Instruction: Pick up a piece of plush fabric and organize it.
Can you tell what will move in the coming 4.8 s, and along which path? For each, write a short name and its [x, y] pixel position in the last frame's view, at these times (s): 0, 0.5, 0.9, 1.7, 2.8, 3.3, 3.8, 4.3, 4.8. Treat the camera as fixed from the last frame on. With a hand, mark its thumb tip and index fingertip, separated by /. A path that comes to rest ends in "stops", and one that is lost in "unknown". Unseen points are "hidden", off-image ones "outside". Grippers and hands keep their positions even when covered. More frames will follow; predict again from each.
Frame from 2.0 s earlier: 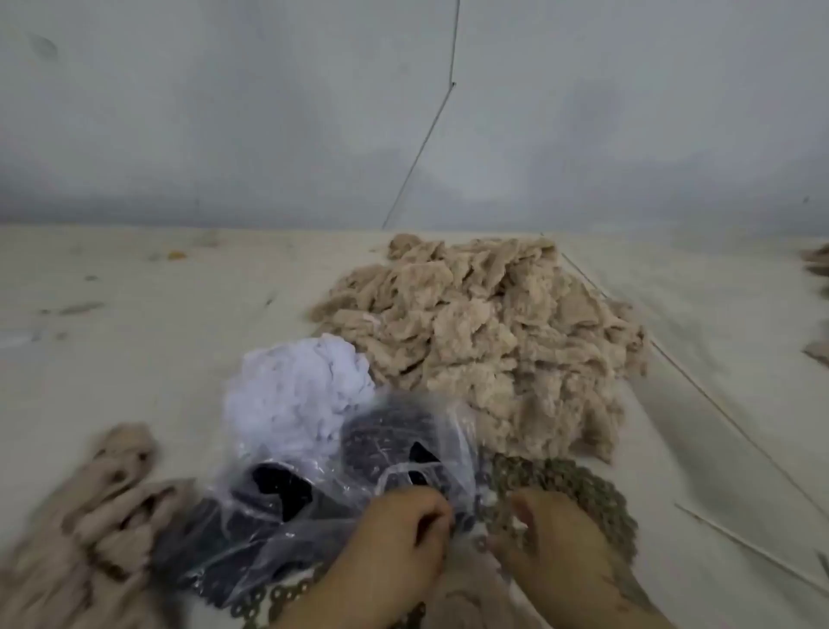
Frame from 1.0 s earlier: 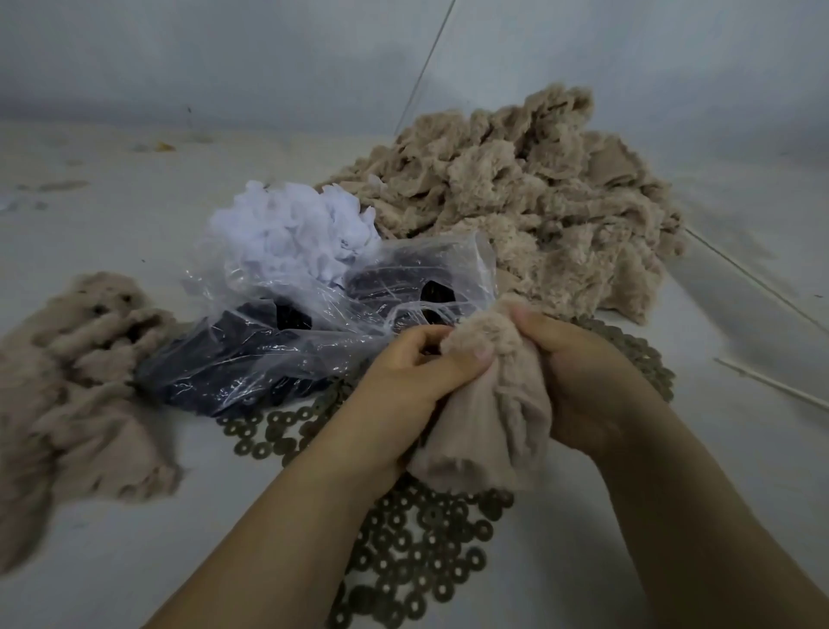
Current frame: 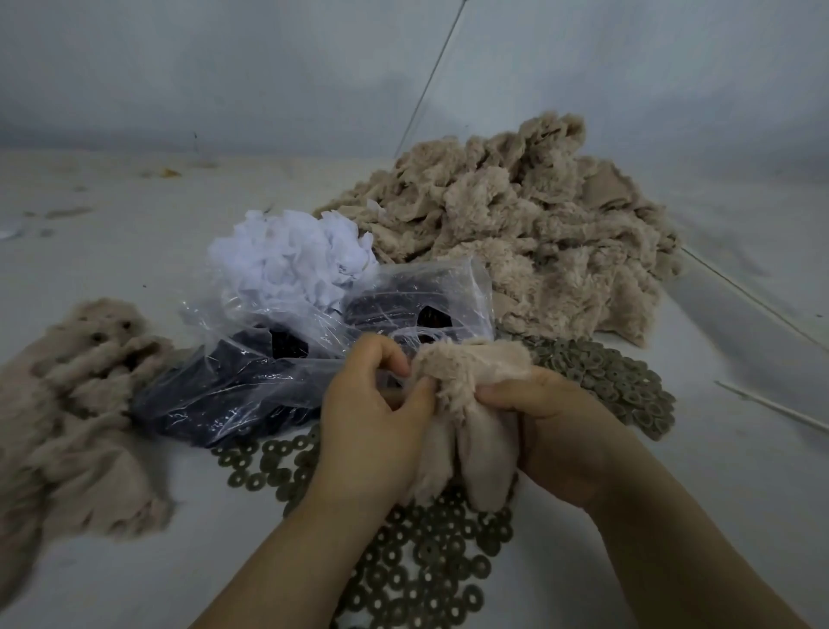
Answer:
beige plush fabric piece: [469, 418] [483, 424] [485, 419] [463, 404] [447, 428] [458, 438] stops
left hand: [424, 375]/[412, 379] [452, 381]/[436, 415] [458, 407]/[453, 412] [404, 358]/[413, 352] [432, 359]/[430, 403] [428, 362]/[420, 407] [426, 360]/[430, 405] [434, 364]/[424, 408] [430, 371]/[428, 413]
right hand: [472, 394]/[437, 381] [463, 382]/[441, 380] [494, 350]/[449, 358] [498, 355]/[458, 362] [459, 366]/[420, 368] [447, 373]/[411, 380] [449, 376]/[411, 381] [456, 363]/[417, 373] [451, 376]/[414, 389]

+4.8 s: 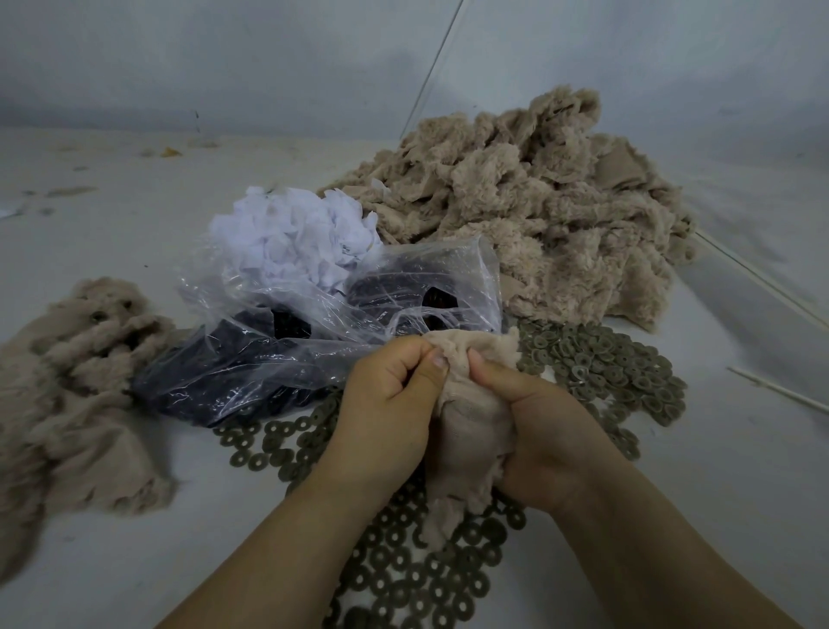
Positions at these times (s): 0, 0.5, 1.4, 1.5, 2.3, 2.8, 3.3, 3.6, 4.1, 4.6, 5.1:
beige plush fabric piece: [468, 425] [466, 430] [461, 418] [455, 409] [474, 405] [474, 405] [460, 404] [458, 426] [451, 428] [462, 427] [461, 427]
left hand: [435, 352]/[433, 395] [442, 343]/[471, 374] [440, 347]/[445, 375] [442, 344]/[447, 371] [437, 343]/[436, 380] [429, 339]/[426, 377] [411, 327]/[429, 366] [439, 356]/[440, 382] [430, 346]/[436, 389] [456, 351]/[448, 379] [438, 354]/[439, 389]
right hand: [458, 357]/[419, 371] [459, 361]/[421, 371] [482, 328]/[434, 355] [451, 349]/[422, 360] [442, 364]/[407, 359] [447, 362]/[406, 363] [440, 369]/[423, 362] [478, 328]/[418, 360] [460, 361]/[428, 359] [459, 357]/[434, 358] [456, 359]/[409, 365]

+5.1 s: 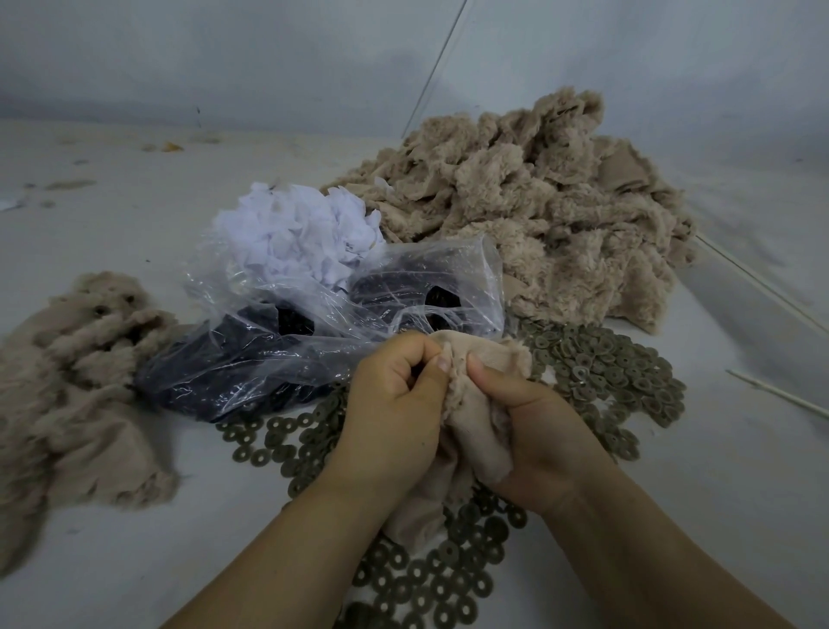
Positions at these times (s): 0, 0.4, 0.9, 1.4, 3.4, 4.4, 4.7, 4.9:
beige plush fabric piece: [464, 425] [455, 424] [458, 424] [457, 418] [439, 391] [448, 400] [448, 396] [450, 404]
left hand: [441, 353]/[442, 387] [446, 335]/[442, 379] [450, 347]/[449, 371] [431, 346]/[440, 371] [418, 347]/[410, 357] [430, 356]/[420, 359] stops

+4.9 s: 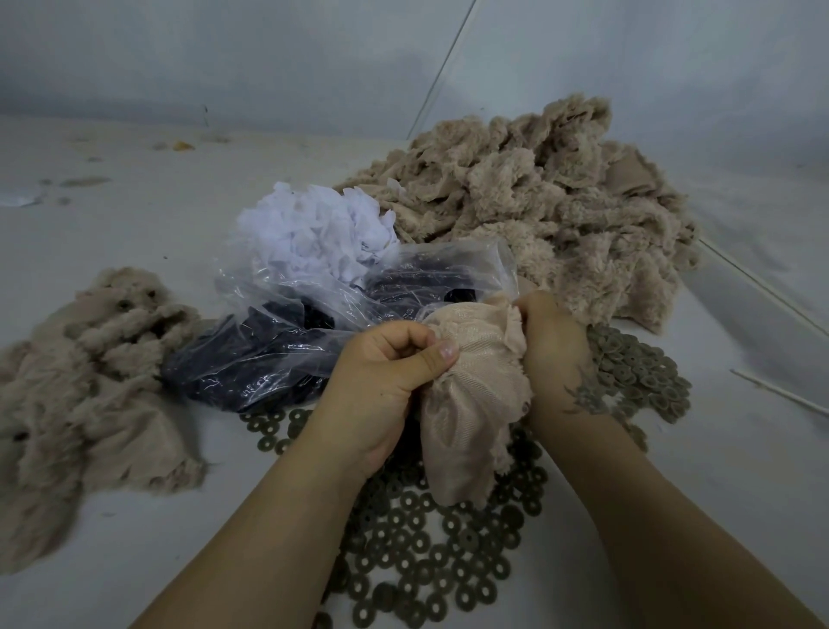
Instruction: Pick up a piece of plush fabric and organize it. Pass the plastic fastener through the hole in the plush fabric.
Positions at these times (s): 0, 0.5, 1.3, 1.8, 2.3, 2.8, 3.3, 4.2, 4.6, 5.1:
beige plush fabric piece: [473, 396] [476, 400] [477, 410] [466, 409] [465, 413] [482, 402] [472, 390] [488, 388] stops
black plastic fastener: hidden hidden hidden hidden [459, 361] hidden hidden [485, 368] stops
left hand: [457, 353]/[445, 358] [467, 356]/[452, 362] [468, 359]/[450, 375] [460, 356]/[442, 375] [447, 360]/[437, 355] [468, 363]/[482, 339] [465, 355]/[476, 349] [479, 374]/[491, 370] stops
right hand: [510, 319]/[508, 317] [481, 375]/[456, 347] [477, 367]/[464, 358] [471, 347]/[449, 348] [468, 357]/[454, 354] [474, 348]/[488, 325] [478, 347]/[473, 324] [540, 364]/[535, 366] [541, 355]/[543, 356] [545, 372]/[536, 376]

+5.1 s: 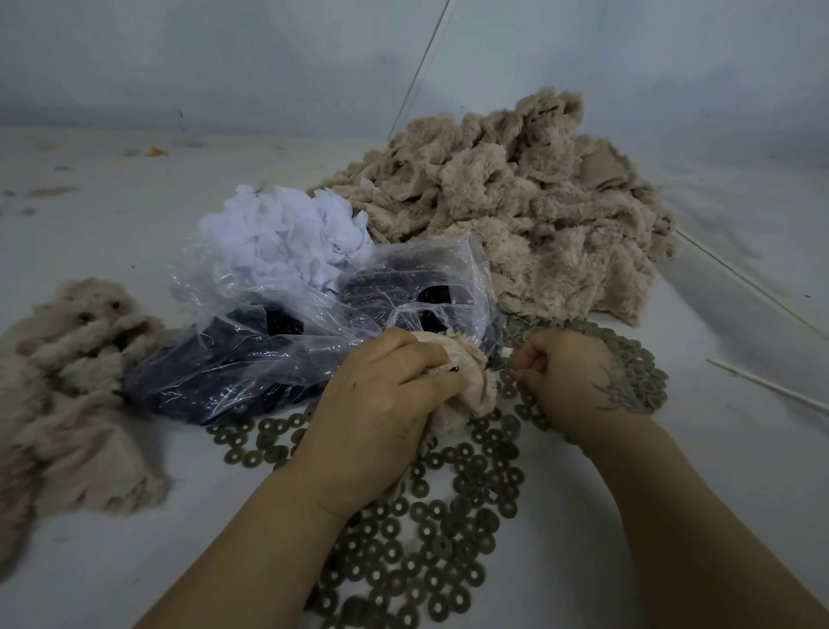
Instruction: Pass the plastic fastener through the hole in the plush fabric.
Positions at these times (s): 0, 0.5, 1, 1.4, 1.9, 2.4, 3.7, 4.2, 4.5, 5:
beige plush fabric piece: [460, 389] [461, 388] [449, 403] [441, 403] [432, 411] [427, 416] [443, 395] [440, 400] [438, 398] [411, 415]
black plastic fastener: [455, 370] [455, 368] hidden hidden hidden hidden [440, 380] [442, 389] [440, 382] [427, 383]
olive plastic washer: [514, 368] [505, 336] [443, 345] [438, 346] hidden hidden [439, 383] [441, 392] [439, 385] [426, 386]
left hand: [444, 375]/[459, 371] [442, 372]/[456, 367] [440, 364]/[442, 362] [436, 364]/[438, 355] [438, 362]/[441, 353] [425, 361]/[424, 360] [431, 345]/[426, 371] [432, 350]/[436, 366] [421, 349]/[434, 351] [375, 358]/[366, 388]
right hand: [522, 369]/[513, 374] [507, 334]/[504, 327] [445, 352]/[447, 342] [448, 348]/[438, 334] [438, 360]/[434, 335] [433, 359]/[427, 352] [444, 341]/[413, 341] [439, 348]/[406, 350] [444, 342]/[412, 343] [327, 306]/[291, 311]

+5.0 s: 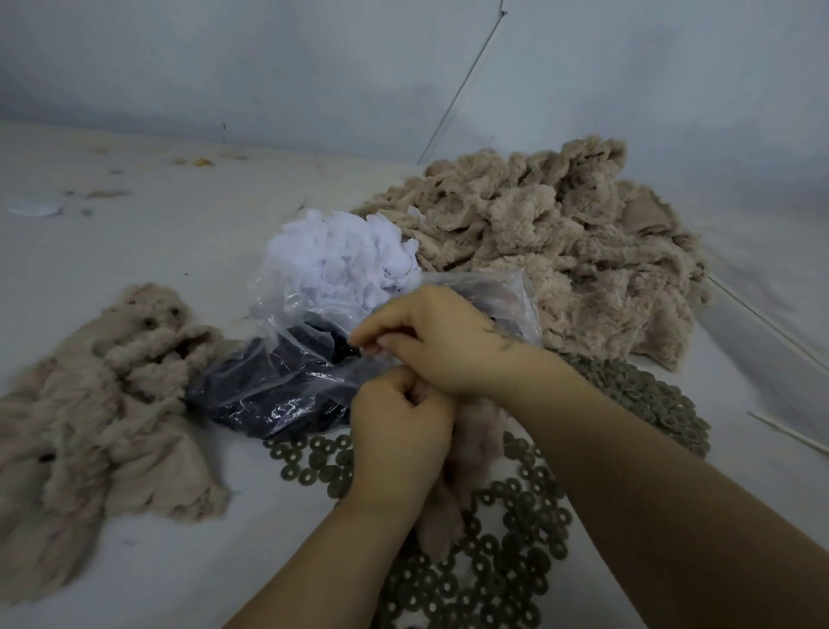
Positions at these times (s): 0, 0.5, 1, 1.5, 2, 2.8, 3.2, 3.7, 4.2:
beige plush fabric piece: [469, 447] [461, 432] [472, 431] [501, 443] [491, 444] [491, 451] [487, 449] [489, 452] [494, 455]
black plastic fastener: [486, 418] [474, 418] [461, 418] [489, 414] [491, 425] [493, 423] [495, 412] [492, 421] [501, 420]
olive plastic washer: [485, 421] [472, 421] [460, 421] [491, 415] [491, 426] [493, 426] [495, 416] [492, 424] [503, 423]
left hand: [435, 388]/[425, 416] [430, 389]/[411, 425] [434, 384]/[427, 413] [477, 383]/[483, 388] [483, 380]/[480, 393] [491, 393]/[484, 404] [478, 385]/[484, 385] [482, 388]/[493, 383] [492, 399]/[496, 375]
right hand: [388, 333]/[354, 334] [362, 357]/[340, 349] [483, 287]/[475, 291] [501, 391]/[464, 393] [490, 392]/[480, 404] [491, 381]/[471, 385] [493, 368]/[478, 392] [490, 374]/[508, 417] [487, 386]/[473, 395]

